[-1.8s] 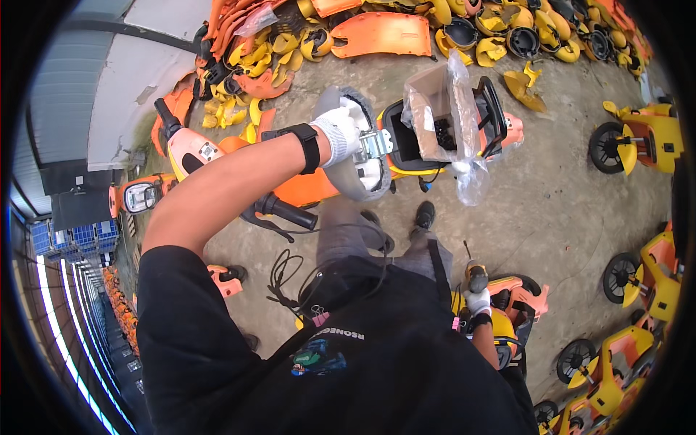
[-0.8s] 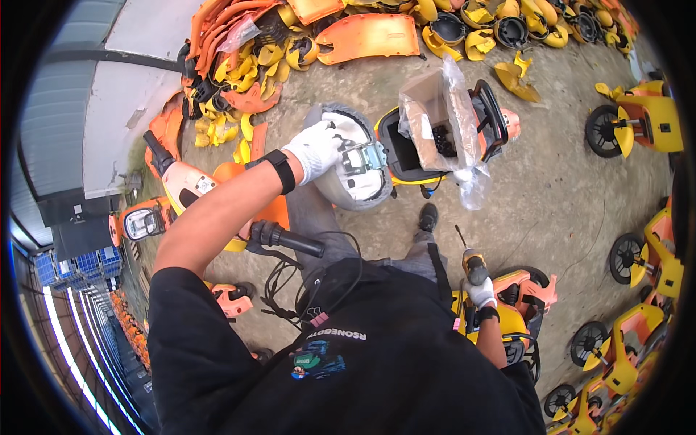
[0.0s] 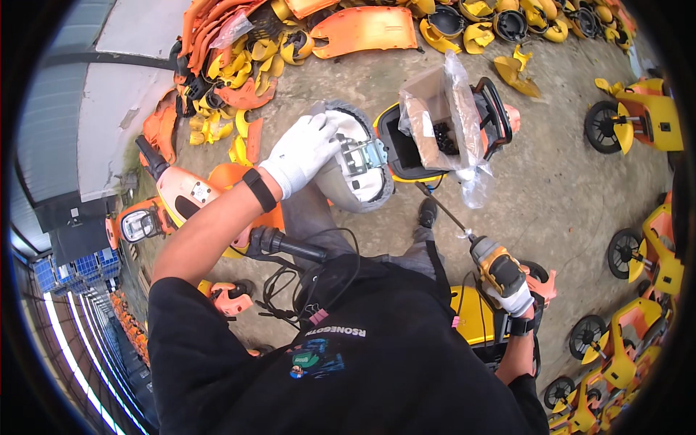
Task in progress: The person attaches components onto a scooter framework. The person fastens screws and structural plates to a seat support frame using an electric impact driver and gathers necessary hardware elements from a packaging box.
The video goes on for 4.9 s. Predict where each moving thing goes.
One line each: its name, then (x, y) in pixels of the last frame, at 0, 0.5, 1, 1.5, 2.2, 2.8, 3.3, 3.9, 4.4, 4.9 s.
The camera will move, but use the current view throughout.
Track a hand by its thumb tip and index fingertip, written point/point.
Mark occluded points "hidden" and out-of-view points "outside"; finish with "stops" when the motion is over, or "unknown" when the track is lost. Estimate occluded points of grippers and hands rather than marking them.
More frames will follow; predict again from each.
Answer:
yellow and black impact driver: (499, 269) (453, 219) (477, 219) (453, 152) (373, 123) (350, 121) (337, 120) (334, 124) (332, 124) (326, 113)
gray scooter seat with metal hinge: (350, 156) (352, 155) (351, 155) (353, 152) (334, 147) (358, 160) stops
left hand: (326, 153)/(336, 143) (323, 153)/(338, 140) (324, 165)/(344, 145) (363, 170)/(353, 141) (343, 127)/(354, 140) (340, 159)/(345, 142) (330, 164)/(342, 147) (331, 154)/(336, 147) (344, 152)/(350, 133) (333, 143)/(335, 129)
right hand: (484, 289)/(486, 269) (444, 236)/(442, 222) (461, 240)/(460, 218) (436, 183)/(437, 164) (349, 147)/(347, 133) (343, 117)/(339, 110) (338, 126)/(330, 113) (356, 136)/(357, 127) (360, 109)/(351, 106) (355, 117)/(355, 99)

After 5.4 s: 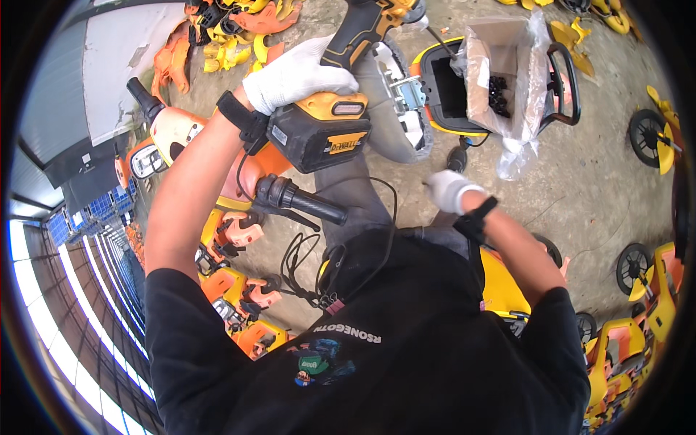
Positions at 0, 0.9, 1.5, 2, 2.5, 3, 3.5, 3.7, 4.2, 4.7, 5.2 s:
yellow and black impact driver: (350, 46) (346, 57) (344, 51) (350, 39) (359, 40) (373, 62) (392, 75) (378, 73) (381, 90) (379, 100) (373, 116)
small black screw: hidden hidden hidden hidden hidden hidden hidden (491, 98) (434, 115) hidden hidden
left hand: (354, 84)/(357, 68) (347, 84)/(353, 66) (351, 83)/(351, 63) (342, 88)/(349, 68) (354, 92)/(365, 66) (360, 120)/(374, 64) (372, 137)/(395, 68) (362, 133)/(380, 67) (363, 149)/(385, 92) (361, 154)/(386, 102) (360, 164)/(386, 118)
right hand: (424, 186)/(423, 183) (362, 205)/(355, 212) (417, 170)/(421, 166) (500, 111)/(496, 105) (491, 93)/(490, 94) (492, 93)/(490, 95) (492, 94)/(488, 92) (492, 102)/(491, 97) (440, 116)/(435, 111) (425, 100)/(426, 92) (409, 84)/(418, 70)

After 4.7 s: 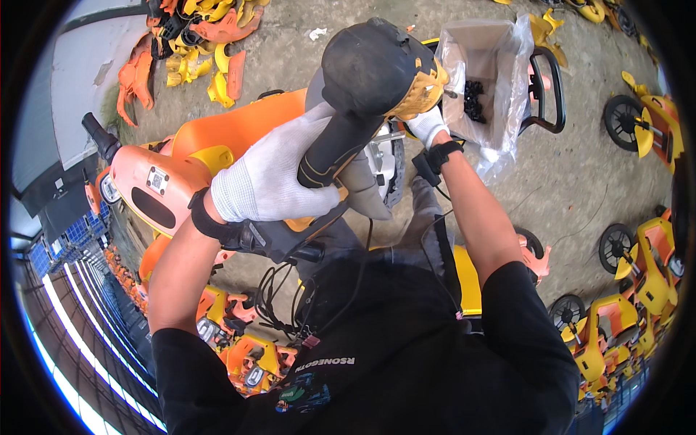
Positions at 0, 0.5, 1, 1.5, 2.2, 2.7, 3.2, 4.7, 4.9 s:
yellow and black impact driver: (350, 128) (345, 147) (342, 141) (339, 142) (331, 144) (326, 145) (339, 154) (478, 183) (491, 194)
gray scooter seat with metal hinge: (372, 154) (372, 154) (372, 154) (372, 154) (372, 154) (372, 154) (372, 154) (362, 130) (363, 132)
left hand: (334, 194)/(358, 128) (334, 205)/(360, 148) (330, 203)/(353, 148) (319, 208)/(342, 145) (325, 206)/(341, 155) (312, 210)/(334, 142) (326, 209)/(353, 150) (380, 196)/(410, 158) (386, 198)/(414, 157)
right hand: (396, 108)/(397, 100) (378, 91)/(387, 76) (379, 98)/(384, 94) (384, 95)/(389, 91) (387, 95)/(388, 90) (389, 92)/(395, 93) (420, 161)/(422, 155) (452, 201)/(449, 143) (475, 219)/(457, 155)

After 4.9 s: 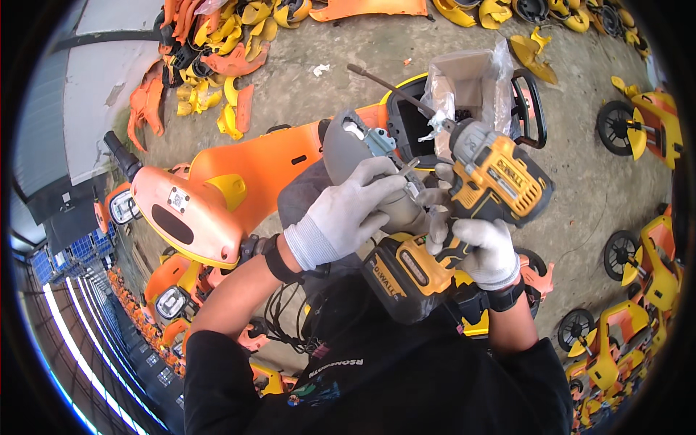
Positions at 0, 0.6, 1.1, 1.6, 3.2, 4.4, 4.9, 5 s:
yellow and black impact driver: (473, 207) (506, 236) (487, 239) (456, 224) (445, 155) (399, 123) stops
gray scooter seat with metal hinge: (361, 161) (372, 175) (361, 172) (353, 170) (347, 172) (354, 169) (354, 163) (355, 163)
left hand: (382, 218)/(405, 180) (374, 222)/(395, 194) (342, 201)/(363, 181) (326, 211)/(340, 179) (328, 187)/(359, 162) (323, 196)/(344, 166) (326, 187)/(348, 156) (325, 188)/(349, 157)
right hand: (459, 229)/(441, 176) (479, 260)/(475, 243) (472, 263)/(475, 233) (453, 245)/(463, 219) (461, 177)/(452, 154) (431, 153)/(421, 130) (429, 148)/(423, 126) (428, 146)/(423, 125)

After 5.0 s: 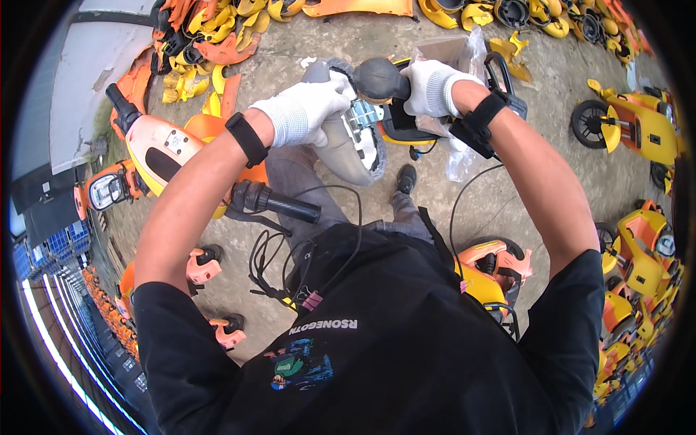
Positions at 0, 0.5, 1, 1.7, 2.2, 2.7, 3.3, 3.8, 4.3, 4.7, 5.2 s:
yellow and black impact driver: (385, 83) (381, 88) (383, 86) (387, 84) (392, 95) (418, 74) (482, 169) (478, 183) (507, 217) (544, 230) (588, 200)
gray scooter seat with metal hinge: (345, 122) (341, 121) (341, 122) (340, 117) (336, 114) (333, 115) stops
left hand: (317, 139)/(342, 111) (312, 136)/(334, 110) (313, 134)/(334, 110) (305, 123)/(342, 95) (297, 122)/(330, 95) (298, 126)/(323, 100) (310, 220)/(302, 197) (317, 214)/(308, 196) (338, 210)/(326, 193) (337, 208)/(325, 188) (324, 204)/(306, 193)
right hand: (411, 106)/(406, 91) (412, 107)/(410, 96) (411, 107)/(407, 95) (413, 107)/(410, 95) (419, 114)/(410, 106) (440, 104)/(433, 87) (479, 194)/(478, 176) (475, 206)/(476, 189) (487, 230)/(491, 218) (519, 238)/(523, 228) (574, 205)/(577, 191)

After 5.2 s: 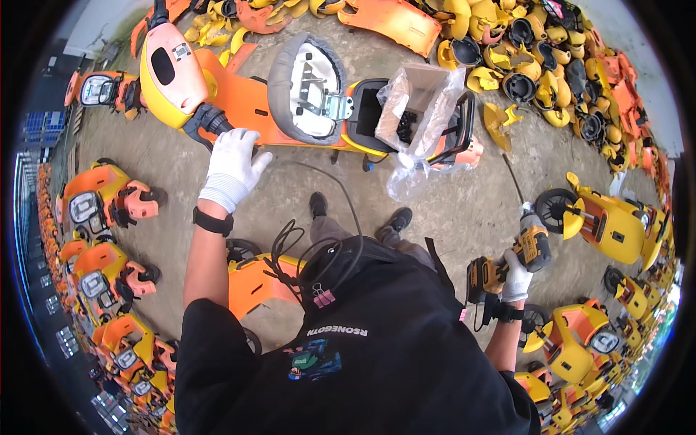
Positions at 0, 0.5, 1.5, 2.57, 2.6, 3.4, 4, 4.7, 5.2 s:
yellow and black impact driver: (524, 252) (524, 260) (592, 209) (558, 160) (558, 159) (531, 126) (505, 98) (511, 87) (521, 93)
small black screw: hidden hidden hidden hidden hidden hidden (376, 107) (369, 116) (373, 121)
left hand: (265, 154)/(255, 137) (391, 149)/(389, 141) (422, 142)/(422, 144) (424, 139)/(424, 142) (424, 139)/(423, 141) (403, 114)/(407, 120) (368, 112)/(375, 106) (362, 117)/(370, 114) (367, 119)/(374, 121)
right hand: (508, 254)/(515, 242) (514, 258)/(516, 252) (570, 212)/(571, 206) (534, 181)/(537, 157) (534, 180)/(536, 156) (521, 148)/(518, 137) (501, 125)/(493, 110) (511, 119)/(501, 106) (520, 124)/(508, 106)

